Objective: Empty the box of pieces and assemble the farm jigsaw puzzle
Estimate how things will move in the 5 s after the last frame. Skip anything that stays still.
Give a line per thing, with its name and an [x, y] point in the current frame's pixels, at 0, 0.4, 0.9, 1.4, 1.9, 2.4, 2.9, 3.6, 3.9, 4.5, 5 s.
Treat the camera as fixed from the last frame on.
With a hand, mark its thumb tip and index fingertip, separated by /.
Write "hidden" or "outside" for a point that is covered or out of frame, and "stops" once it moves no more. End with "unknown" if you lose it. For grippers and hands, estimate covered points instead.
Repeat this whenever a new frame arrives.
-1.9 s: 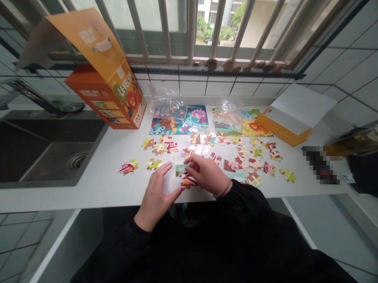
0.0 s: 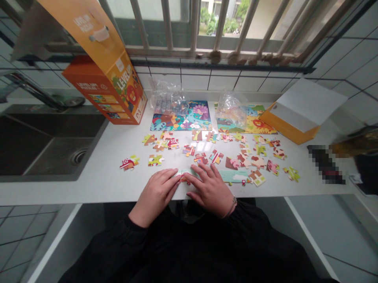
joined puzzle strip with sky and barn roof: [185, 175] [184, 174] [188, 175] [180, 176] [197, 176] [200, 176] [202, 171] [204, 167] [202, 164] [201, 160] [197, 156]
brown and green puzzle piece with white fence: [257, 178] [257, 178] [257, 178] [257, 178] [257, 178] [257, 178] [257, 178] [257, 178] [257, 178] [277, 185] [285, 192]
red puzzle piece with white barn window: [173, 144] [173, 144] [173, 144] [173, 144] [173, 144] [173, 144] [173, 144] [166, 142] [148, 142] stops
red and pink patterned puzzle piece: [189, 150] [189, 150] [189, 150] [189, 148] [210, 149] [231, 147] [244, 145] stops
dark red patterned puzzle piece: [201, 158] [201, 158] [201, 158] [212, 158] [221, 159] [230, 159] [245, 157] [248, 158] stops
brown puzzle piece with pink pig: [233, 164] [233, 164] [233, 164] [233, 164] [246, 166] hidden hidden [271, 175] stops
left hand: [176, 185]/[182, 178] [178, 183]/[183, 178] [182, 189]/[189, 179] [207, 207]/[212, 186] [200, 205]/[209, 185] [197, 204]/[205, 186] [201, 200]/[207, 179] [178, 159]/[176, 145] [162, 157]/[159, 145] [200, 185]/[203, 167] [199, 179]/[200, 161]
right hand: [189, 193]/[184, 176] [189, 193]/[184, 176] [191, 191]/[187, 175] [183, 172]/[182, 159] [210, 168]/[206, 158] [235, 165]/[231, 154] [248, 162]/[248, 153] [213, 181]/[207, 171] [210, 179]/[204, 169] [279, 194]/[270, 181] [289, 201]/[285, 192]

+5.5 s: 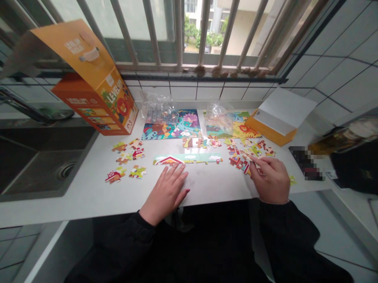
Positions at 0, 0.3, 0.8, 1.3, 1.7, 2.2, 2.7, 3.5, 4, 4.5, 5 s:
brown and green puzzle piece with white fence: [249, 158] [217, 177] [211, 191] [227, 187] [263, 169] [291, 171] [286, 170] [282, 168] stops
lime green puzzle piece: [138, 172] [138, 172] [138, 172] [138, 172] [138, 172] [138, 172] [138, 170] [195, 193] [214, 180] [216, 167] [216, 166]
left hand: [185, 189]/[187, 174] [178, 195]/[178, 183] [177, 193]/[179, 183] [176, 193]/[180, 183] [176, 193]/[179, 183] [176, 193]/[179, 183] [150, 178]/[147, 169] [186, 199]/[194, 192] [181, 194]/[185, 187] [181, 193]/[184, 190] [182, 193]/[184, 190]
right hand: [252, 165]/[250, 158] [223, 186]/[216, 179] [210, 203]/[212, 196] [234, 198]/[228, 192] [266, 177]/[270, 172] [296, 174]/[300, 173] [287, 172]/[288, 172] [201, 200]/[194, 191] [225, 188]/[216, 183] [223, 172]/[217, 171] [220, 172]/[216, 169]

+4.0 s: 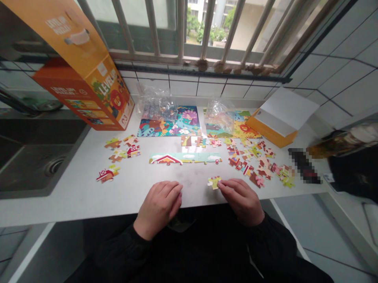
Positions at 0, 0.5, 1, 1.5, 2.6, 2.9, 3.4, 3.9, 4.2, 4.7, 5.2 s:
lime green puzzle piece: [214, 182] [216, 168] stops
right hand: [225, 191]/[215, 185] [222, 174]/[217, 172] [219, 173]/[215, 170] [219, 173]/[213, 168] [221, 172]/[214, 167] [219, 173]/[214, 163] [217, 174]/[213, 164] [217, 174]/[212, 165] [217, 174]/[213, 163] [220, 173]/[218, 159] [218, 172]/[220, 159]

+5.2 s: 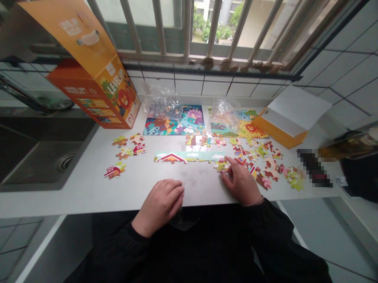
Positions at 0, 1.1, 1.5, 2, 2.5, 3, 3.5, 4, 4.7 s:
red puzzle piece with white barn window: [139, 149] [139, 149] [148, 156] [159, 167] stops
red barn and green bush puzzle piece: [115, 171] [115, 171] [115, 171] [115, 171] [115, 171] [115, 171] [114, 171] [124, 170] [171, 170]
left hand: [179, 195]/[184, 191] [140, 154]/[139, 147] [147, 162]/[145, 155] [156, 174]/[160, 169] [159, 173]/[163, 165] [161, 178]/[163, 167] [119, 175]/[110, 169] [123, 176]/[118, 169] [170, 176]/[171, 167]
right hand: [222, 172]/[224, 158] [224, 171]/[223, 162] [224, 171]/[222, 163] [224, 171]/[223, 163] [224, 171]/[222, 164] stops

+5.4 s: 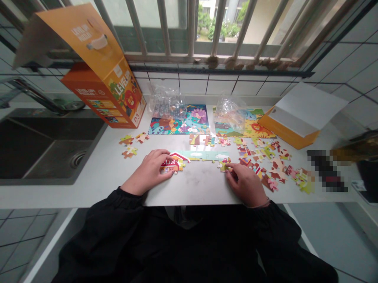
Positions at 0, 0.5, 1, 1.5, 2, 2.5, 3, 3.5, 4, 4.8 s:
red barn and green bush puzzle piece: [174, 165] [174, 165] [174, 165] [174, 165] [177, 170] [193, 188] [192, 191] [167, 185] [129, 168] [127, 170]
left hand: [174, 170]/[174, 161] [171, 171]/[173, 161] [171, 171]/[173, 159] [168, 170]/[169, 161] [176, 184]/[179, 175] [189, 209]/[196, 192] [189, 205]/[193, 196] [157, 195]/[166, 188] [125, 180]/[128, 174] [176, 187]/[178, 183]
right hand: [227, 172]/[226, 167] [227, 172]/[226, 166] [227, 172]/[226, 167] [227, 172]/[226, 167] [227, 172]/[226, 167] [229, 172]/[226, 168] [221, 181]/[218, 177] [213, 185]/[210, 184] [215, 184]/[212, 183] [257, 172]/[258, 159]

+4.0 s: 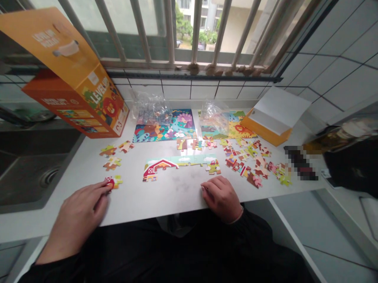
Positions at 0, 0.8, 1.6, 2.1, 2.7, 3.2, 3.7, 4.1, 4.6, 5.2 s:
red and orange striped puzzle piece: [243, 171] [245, 169] [200, 173] [162, 174] stops
left hand: [109, 196]/[111, 190] [165, 197]/[168, 192] [164, 198]/[166, 194] [157, 190]/[155, 179] [160, 190]/[158, 178] [160, 190]/[158, 175] [160, 190]/[158, 177] [159, 191]/[159, 183] stops
right hand: [204, 188]/[202, 188] [243, 172]/[243, 160] [204, 174]/[205, 165] [168, 172]/[168, 168] [169, 175]/[167, 170] [167, 190]/[166, 191] [170, 197]/[170, 200] [217, 176]/[215, 171] [234, 169]/[239, 158] [232, 156]/[234, 148]

